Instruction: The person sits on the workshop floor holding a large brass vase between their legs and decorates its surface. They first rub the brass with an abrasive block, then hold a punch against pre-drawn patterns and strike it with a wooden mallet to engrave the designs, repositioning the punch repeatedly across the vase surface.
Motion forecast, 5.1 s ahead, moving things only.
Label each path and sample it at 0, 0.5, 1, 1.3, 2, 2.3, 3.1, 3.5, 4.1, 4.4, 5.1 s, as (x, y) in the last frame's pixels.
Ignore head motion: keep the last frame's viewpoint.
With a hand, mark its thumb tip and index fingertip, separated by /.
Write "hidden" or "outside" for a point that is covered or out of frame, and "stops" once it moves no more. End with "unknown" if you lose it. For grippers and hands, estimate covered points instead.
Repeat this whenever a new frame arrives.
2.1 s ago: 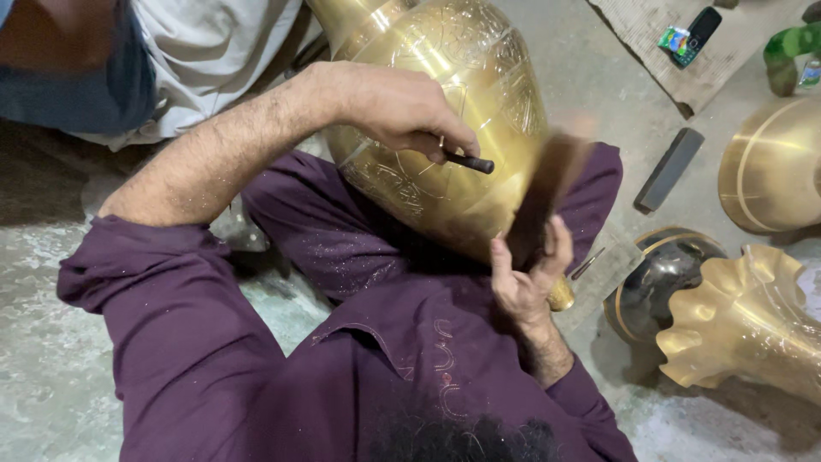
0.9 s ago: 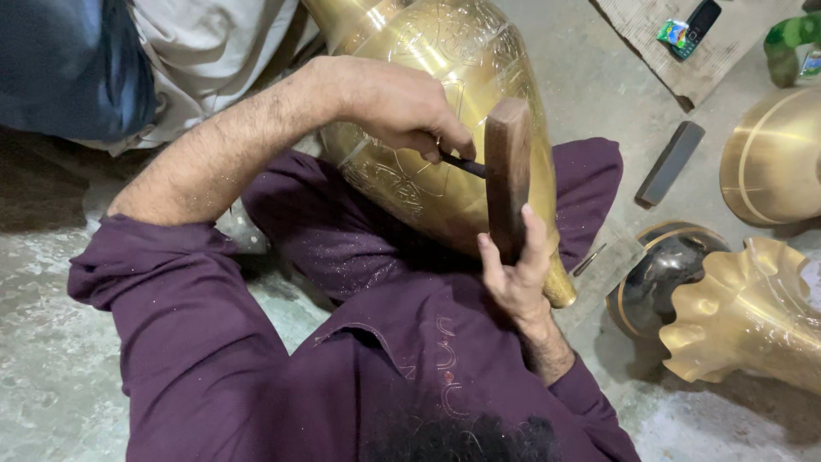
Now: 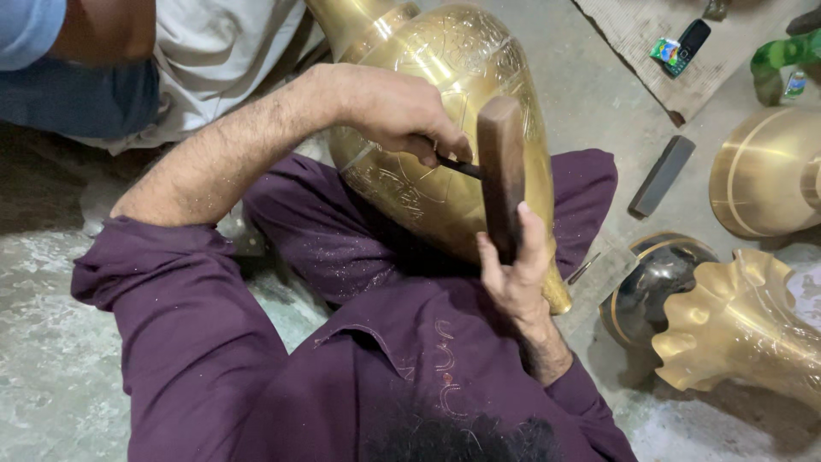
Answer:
dark metal punch: (460, 167) (465, 164) (460, 163) (453, 154) (445, 126) (430, 117) (387, 115) (384, 113) (380, 126) (376, 133) (376, 137)
wooden mallet bar: (502, 180) (545, 195) (580, 205) (598, 196) (545, 118) (595, 58) (448, 81) (482, 47) (427, 93) (434, 87) (421, 98)
left hand: (428, 170)/(463, 164) (432, 165)/(469, 160) (425, 165)/(463, 161) (423, 162)/(462, 150) (422, 145)/(448, 118) (413, 142)/(436, 107) (390, 138)/(391, 106) (386, 137)/(384, 102) (382, 147)/(378, 116) (380, 154)/(372, 126) (383, 157)/(376, 129)
right hand: (493, 240)/(543, 219) (497, 237)/(573, 225) (490, 232)/(550, 205) (507, 228)/(594, 210) (520, 164)/(556, 140) (515, 138)/(548, 113) (468, 100)/(480, 68) (470, 89)/(478, 58) (464, 101)/(460, 80) (456, 109)/(457, 85) (438, 116)/(433, 86)

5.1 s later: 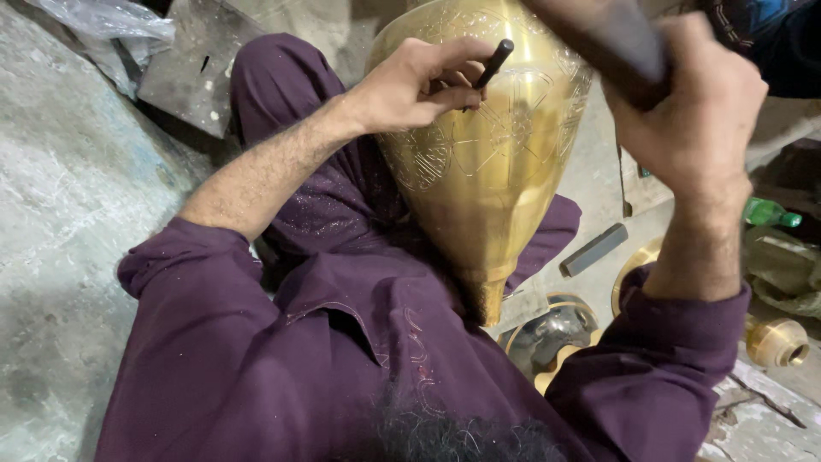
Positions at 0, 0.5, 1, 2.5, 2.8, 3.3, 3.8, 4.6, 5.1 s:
dark metal punch: (491, 65) (481, 84) (481, 79) (484, 83) (477, 89) (476, 90) (466, 92) (460, 102) (453, 103)
wooden mallet bar: (609, 45) (590, 60) (581, 56) (687, 79) (593, 96) (619, 97) (659, 80) (582, 104) (583, 106)
left hand: (479, 100)/(502, 55) (470, 112)/(494, 70) (466, 108)/(489, 66) (466, 109)/(493, 68) (464, 109)/(488, 68) (456, 112)/(480, 70) (453, 118)/(476, 74) (448, 123)/(469, 81) (447, 124)/(463, 86)
right hand: (607, 85)/(650, 36) (586, 91)/(621, 63) (588, 90)/(631, 65) (603, 114)/(644, 112) (614, 110)/(641, 100) (624, 108)/(631, 92) (599, 118)/(623, 99) (602, 108)/(615, 86) (600, 95)/(613, 89)

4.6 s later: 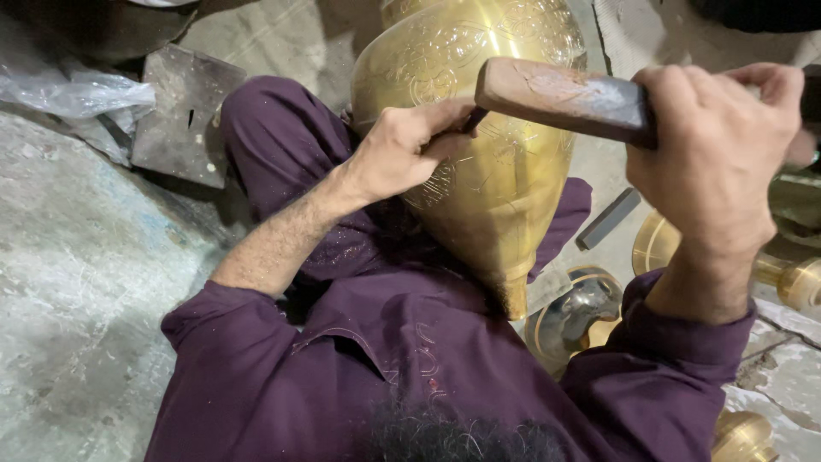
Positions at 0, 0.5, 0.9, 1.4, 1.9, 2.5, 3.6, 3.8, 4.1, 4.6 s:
dark metal punch: (473, 121) (465, 123) (456, 124) (417, 100) (547, 146) (546, 158) (543, 156) (548, 142) (545, 151) (541, 154)
wooden mallet bar: (609, 108) (612, 110) (595, 102) (576, 114) (566, 183) (597, 181) (625, 190) (615, 175) (658, 187) (660, 197)
left hand: (463, 143)/(481, 100) (462, 144)/(474, 104) (455, 144)/(462, 104) (452, 128)/(454, 99) (518, 162)/(561, 143) (515, 171)/(557, 155) (516, 166)/(558, 151) (516, 159)/(554, 140) (513, 165)/(554, 147) (510, 168)/(548, 152)
right hand: (632, 109)/(647, 87) (627, 95)/(645, 91) (629, 103)/(640, 79) (596, 131)/(624, 109) (563, 210)/(585, 197) (591, 189)/(612, 191) (589, 184)/(611, 184) (582, 187)/(605, 185) (582, 190)/(601, 186) (585, 191)/(614, 182)

